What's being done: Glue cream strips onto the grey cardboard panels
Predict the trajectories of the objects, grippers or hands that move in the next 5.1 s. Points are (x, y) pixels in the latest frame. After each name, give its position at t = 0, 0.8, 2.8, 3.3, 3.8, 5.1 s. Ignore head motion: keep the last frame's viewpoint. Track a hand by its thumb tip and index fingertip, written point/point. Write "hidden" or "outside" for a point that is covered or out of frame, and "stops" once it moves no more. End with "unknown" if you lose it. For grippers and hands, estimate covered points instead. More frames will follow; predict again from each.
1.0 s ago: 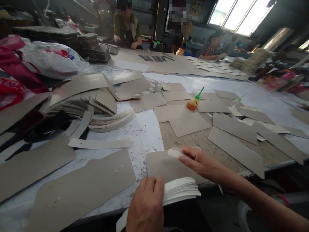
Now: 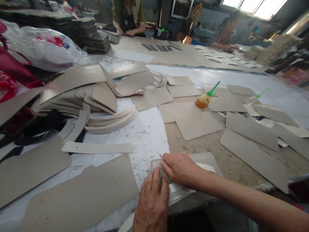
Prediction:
bundle of cream strips: (171, 195) (173, 195) hidden hidden (176, 186) (172, 184)
narrow cream strip: (186, 165) (184, 166) (176, 159) (179, 160) (183, 160) (182, 161)
right hand: (163, 163)/(165, 165) (162, 164)/(165, 164) (203, 155)/(204, 156) (218, 149)/(222, 150) (207, 144)/(205, 146) (197, 145)/(196, 133)

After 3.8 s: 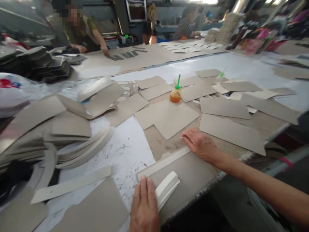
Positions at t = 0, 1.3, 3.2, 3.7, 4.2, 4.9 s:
bundle of cream strips: (163, 192) (158, 192) hidden outside outside (164, 224)
wide cream strip: (72, 184) (72, 184) (53, 181) outside (179, 197) (168, 181)
right hand: (183, 138)/(183, 140) (171, 144)/(170, 131) (72, 184)/(72, 182) outside (161, 200)/(169, 199) (151, 187)/(158, 184)

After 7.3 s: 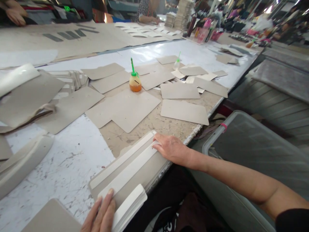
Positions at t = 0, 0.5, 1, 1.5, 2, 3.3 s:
bundle of cream strips: hidden hidden hidden (125, 212) (97, 229) outside
narrow cream strip: (124, 159) (124, 159) (124, 159) (124, 159) (124, 159) (114, 169)
wide cream strip: (129, 171) (129, 171) (129, 171) (129, 171) (131, 171) (125, 184)
grey cardboard panel with tab: (131, 174) (131, 174) (131, 174) (131, 174) (131, 174) (127, 188)
right hand: (154, 146)/(154, 142) (154, 147)/(154, 142) (129, 155)/(124, 135) (99, 190)/(84, 168) (157, 146)/(157, 142) (157, 147)/(157, 140)

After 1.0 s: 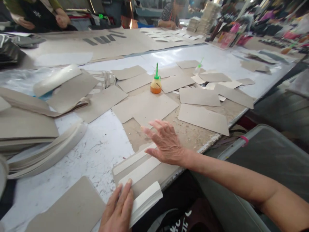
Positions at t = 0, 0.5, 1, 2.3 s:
bundle of cream strips: hidden (142, 202) (121, 208) (100, 225)
wide cream strip: (148, 165) (148, 165) (150, 166) (147, 176)
grey cardboard panel with tab: (146, 172) (146, 172) (146, 172) (148, 178)
right hand: (149, 151)/(146, 132) (123, 176)/(113, 155) (174, 147)/(174, 144) (179, 149)/(178, 142)

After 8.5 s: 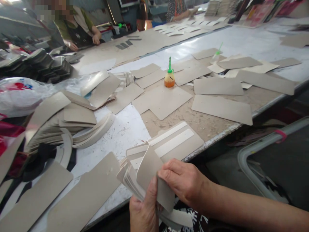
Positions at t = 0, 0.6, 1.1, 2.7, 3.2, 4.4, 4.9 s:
bundle of cream strips: (135, 187) (138, 184) (148, 180) (160, 177) hidden hidden hidden
narrow cream strip: (138, 150) (139, 148) (142, 147) (155, 145) (155, 145) (159, 137) (159, 137)
wide cream strip: (136, 163) (137, 161) (144, 158) (153, 158) (157, 159) (164, 147) (164, 147)
grey cardboard panel with tab: (151, 173) (153, 172) (157, 170) (153, 162) (159, 162) (167, 150) (167, 150)
grey cardboard panel with tab: (167, 102) (167, 102) (167, 102) (167, 102) (167, 102) (166, 100) (164, 86)
left hand: (155, 176)/(155, 176) (158, 172)/(158, 170) (167, 172)/(162, 168) (171, 169)/(167, 165) unknown
right hand: (165, 179)/(158, 180) (174, 171)/(173, 172) (174, 173)/(174, 175) (182, 169)/(178, 167) (187, 155)/(178, 152) (172, 111)/(168, 110) (174, 86)/(173, 86)

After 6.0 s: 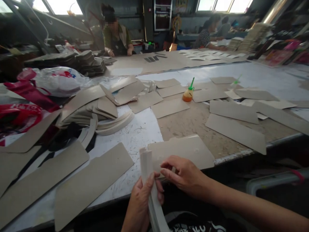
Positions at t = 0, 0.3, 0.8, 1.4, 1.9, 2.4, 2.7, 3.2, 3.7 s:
bundle of cream strips: (152, 193) (155, 186) (150, 189) (150, 186) (150, 167) (127, 178) (159, 163) (161, 161) (161, 160)
narrow cream strip: hidden hidden (160, 176) (179, 188) (181, 159) (183, 150) (173, 142) stops
left hand: (154, 173)/(160, 179) (160, 171)/(166, 180) (163, 185)/(160, 185) (163, 185)/(162, 190) (158, 163)/(158, 165) (138, 160)/(139, 160) (148, 169)/(153, 158) (145, 170)/(154, 154) (146, 167)/(155, 153)
right hand: (164, 172)/(163, 173) (155, 165)/(160, 171) (160, 174)/(162, 181) (176, 155)/(175, 165) (164, 155)/(171, 157) (166, 147)/(171, 154) (158, 145)/(162, 147) stops

